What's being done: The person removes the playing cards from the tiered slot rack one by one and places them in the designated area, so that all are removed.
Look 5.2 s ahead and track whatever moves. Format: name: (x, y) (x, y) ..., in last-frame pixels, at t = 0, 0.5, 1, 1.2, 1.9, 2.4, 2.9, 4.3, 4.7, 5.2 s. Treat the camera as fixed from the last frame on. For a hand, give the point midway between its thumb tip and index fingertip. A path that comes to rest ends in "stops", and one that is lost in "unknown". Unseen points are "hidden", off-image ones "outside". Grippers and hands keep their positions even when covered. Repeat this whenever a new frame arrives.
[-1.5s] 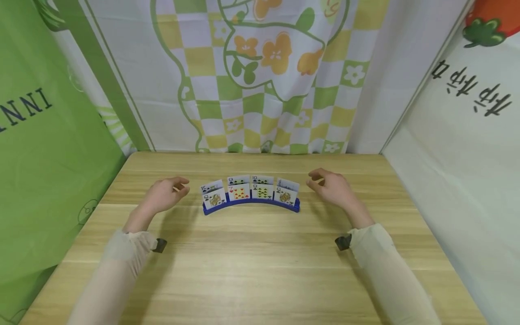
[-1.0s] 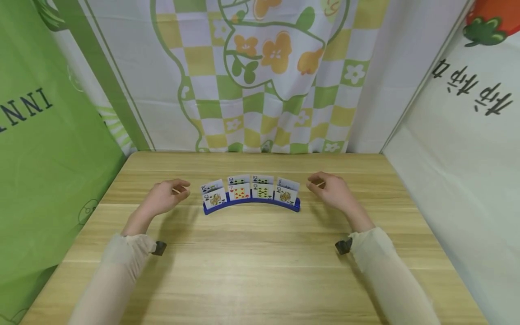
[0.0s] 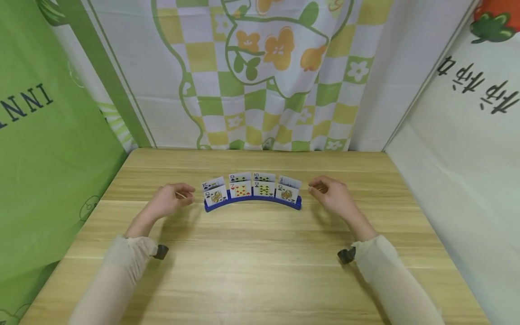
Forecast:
queen of clubs card: (287, 195) (287, 195) (287, 195) (287, 195) (287, 195) (287, 195) (286, 195) (295, 197) (301, 197) (310, 195)
left hand: (198, 195) (203, 201) (204, 202) (204, 202) (209, 205) stops
right hand: (312, 186) (311, 191) (306, 194) (306, 195) (303, 196) (302, 195) (300, 193) (309, 190) (316, 188) (325, 184)

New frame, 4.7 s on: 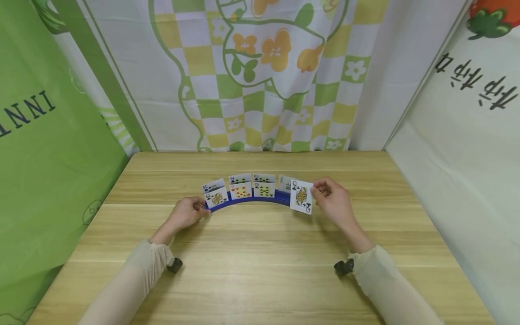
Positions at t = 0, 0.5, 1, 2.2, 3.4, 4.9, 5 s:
queen of clubs card: (301, 197) (310, 195) (318, 188) (318, 178) (314, 184) (310, 188) (310, 188)
right hand: (315, 188) (325, 184) (334, 177) (331, 167) (326, 174) stops

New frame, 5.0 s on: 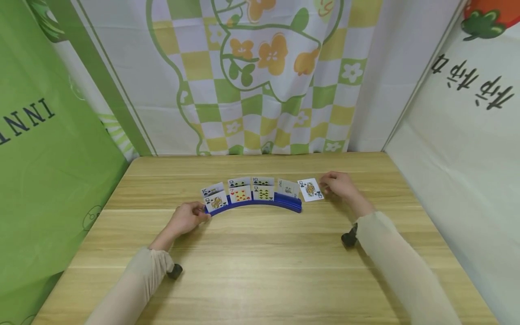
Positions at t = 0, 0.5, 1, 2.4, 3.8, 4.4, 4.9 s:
joker card: (288, 190) (288, 190) (288, 190) (288, 190) (291, 187) (294, 188) (299, 187)
right hand: (324, 179) (320, 181) (315, 183) (307, 187) (304, 183) (308, 179) (312, 176)

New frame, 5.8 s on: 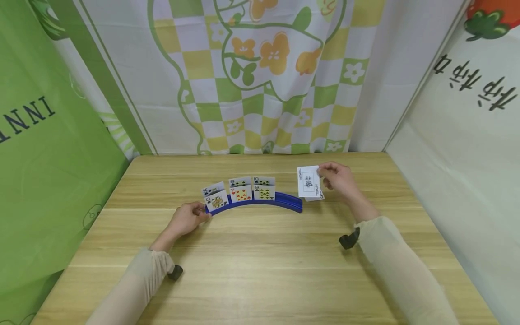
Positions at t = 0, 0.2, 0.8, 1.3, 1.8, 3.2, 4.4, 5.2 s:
joker card: (309, 181) (312, 180) (322, 178) (328, 179) (333, 180) (333, 188) stops
right hand: (321, 170) (324, 168) (333, 166) (339, 166) (342, 168) (344, 178) (339, 177) (333, 176)

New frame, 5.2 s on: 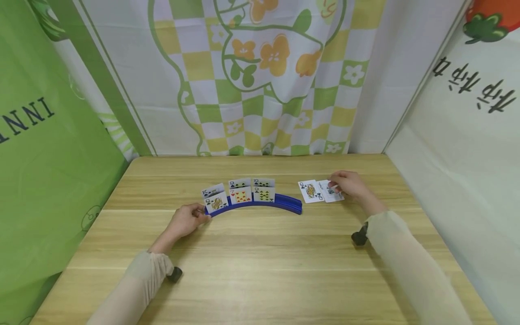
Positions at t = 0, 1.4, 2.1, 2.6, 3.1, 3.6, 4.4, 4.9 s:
right hand: (332, 178) (315, 180) (306, 184) (302, 186) (297, 188) (292, 189) (286, 191) (283, 191)

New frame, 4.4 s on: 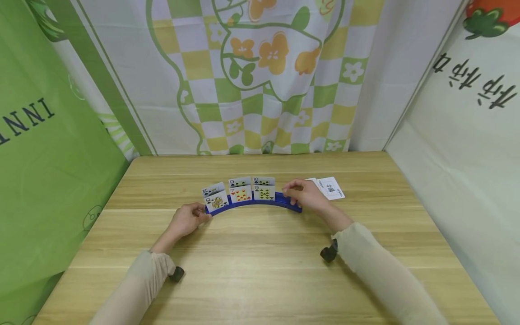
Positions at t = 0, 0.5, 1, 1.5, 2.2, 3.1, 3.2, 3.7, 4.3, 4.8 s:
nine of clubs card: (264, 194) (264, 194) (264, 194) (264, 194) (266, 193) (273, 199) (275, 199) (284, 197) (292, 194) (301, 188)
right hand: (286, 189) (283, 190) (280, 188) (277, 190) (278, 188) (282, 186) (283, 185) (292, 183) (301, 179) (310, 175)

